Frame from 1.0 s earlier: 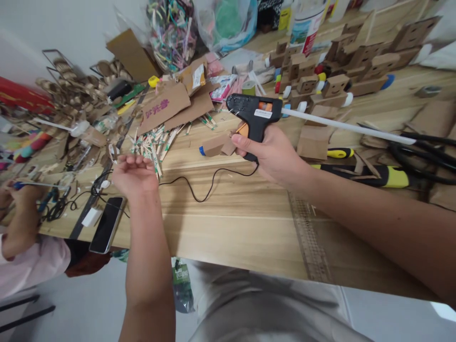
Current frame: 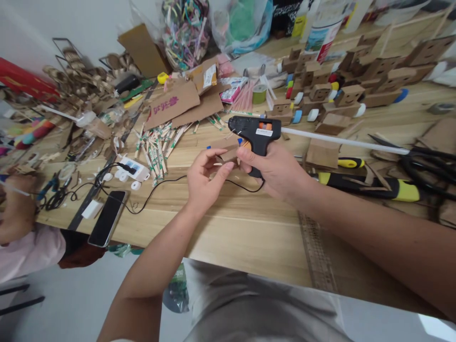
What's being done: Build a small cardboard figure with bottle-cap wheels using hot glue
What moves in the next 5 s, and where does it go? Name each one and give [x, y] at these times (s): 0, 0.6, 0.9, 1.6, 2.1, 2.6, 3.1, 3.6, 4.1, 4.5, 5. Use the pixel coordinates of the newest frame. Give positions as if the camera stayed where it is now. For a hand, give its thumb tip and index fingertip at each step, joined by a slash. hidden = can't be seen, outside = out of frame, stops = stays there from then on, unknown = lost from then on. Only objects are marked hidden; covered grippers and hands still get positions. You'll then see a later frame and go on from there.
black hot glue gun: [257, 129] [260, 126] [262, 122] [261, 124] [259, 124] [261, 123] [263, 123] [280, 96] [272, 108] [256, 123] [242, 142]
small folded cardboard piece: [230, 157] [233, 161] [236, 159] [237, 162] [235, 164] [230, 164] [222, 156] [231, 166] [228, 166] [229, 164] [233, 164]
left hand: [233, 162]/[226, 153] [226, 153]/[230, 152] [229, 151]/[230, 155] [235, 158]/[239, 159] [233, 156]/[240, 154] [234, 157]/[229, 154] [221, 150]/[220, 148] [242, 178]/[227, 149] [246, 173]/[223, 153] [245, 175]/[223, 152] [233, 164]/[219, 153]
right hand: [230, 147]/[244, 160] [236, 140]/[247, 154] [235, 138]/[249, 151] [231, 143]/[246, 153] [225, 150]/[238, 144] [223, 148]/[247, 152] [230, 135]/[248, 151] [236, 137]/[260, 137] [237, 141]/[257, 134] [235, 153]/[245, 140] [244, 154]/[236, 144]

